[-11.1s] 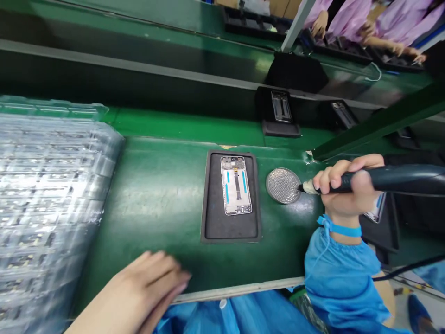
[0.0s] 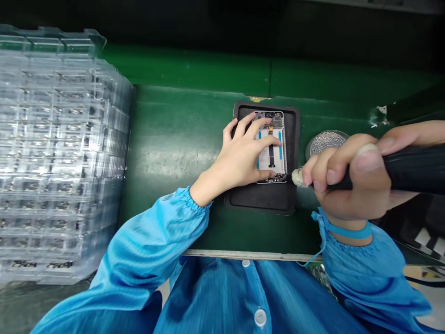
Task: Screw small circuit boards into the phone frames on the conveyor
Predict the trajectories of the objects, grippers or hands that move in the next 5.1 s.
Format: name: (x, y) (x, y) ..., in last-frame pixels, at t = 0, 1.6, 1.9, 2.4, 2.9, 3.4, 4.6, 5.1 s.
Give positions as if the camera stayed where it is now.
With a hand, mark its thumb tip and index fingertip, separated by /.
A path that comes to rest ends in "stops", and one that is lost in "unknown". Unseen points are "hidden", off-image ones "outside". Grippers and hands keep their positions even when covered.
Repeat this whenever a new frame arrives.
black electric screwdriver: (396, 171) hidden (353, 160) (354, 169) (401, 150) (337, 139) outside outside
left hand: (266, 173)/(277, 148) (270, 173)/(281, 147) (271, 173)/(283, 148) (272, 172)/(281, 149) (264, 174)/(278, 148) (252, 170)/(268, 141) outside unknown

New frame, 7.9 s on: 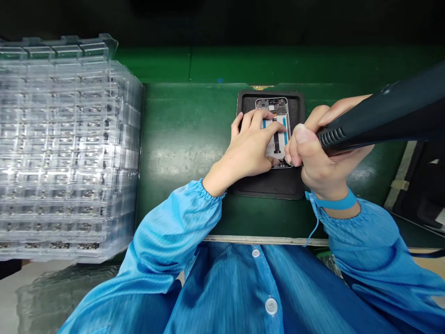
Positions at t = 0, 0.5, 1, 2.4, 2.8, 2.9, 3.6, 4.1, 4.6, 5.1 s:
black electric screwdriver: (375, 119) (402, 137) outside hidden hidden hidden outside outside outside outside
black foam tray: hidden hidden outside outside (283, 169) (261, 170) (286, 170) stops
phone frame with blue strips: hidden hidden outside outside (287, 145) (263, 150) (282, 164) (287, 172) stops
left hand: (268, 159)/(284, 134) (265, 161)/(281, 136) (266, 153)/(274, 134) (379, 168)/(379, 137) (222, 177)/(221, 152) (214, 180)/(212, 160) (251, 139)/(252, 137) (249, 137)/(250, 142) (249, 137)/(251, 142) (262, 148)/(269, 144)
right hand: (293, 129)/(312, 127) (332, 121)/(361, 125) (378, 101)/(404, 110) unknown

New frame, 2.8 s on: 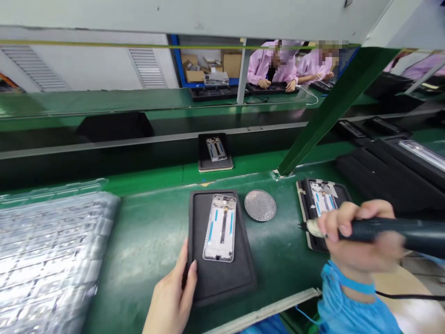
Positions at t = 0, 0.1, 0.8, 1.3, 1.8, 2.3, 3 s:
black electric screwdriver: (386, 232) (357, 209) (307, 189) (304, 187) (303, 188) (292, 190) (249, 194)
phone frame with blue strips: (220, 227) (213, 231) (219, 241) (222, 246) stops
left hand: (191, 264)/(190, 238) (185, 270)/(184, 248) (214, 220)/(215, 217) (211, 218)/(214, 222) (212, 218)/(215, 221) (223, 225)/(228, 220) (227, 229)/(231, 223)
right hand: (353, 215)/(349, 215) (320, 197)/(325, 202) (280, 184)/(289, 189) (278, 185)/(289, 188) (277, 185)/(288, 190) (264, 189)/(274, 191) (223, 203)/(234, 201)

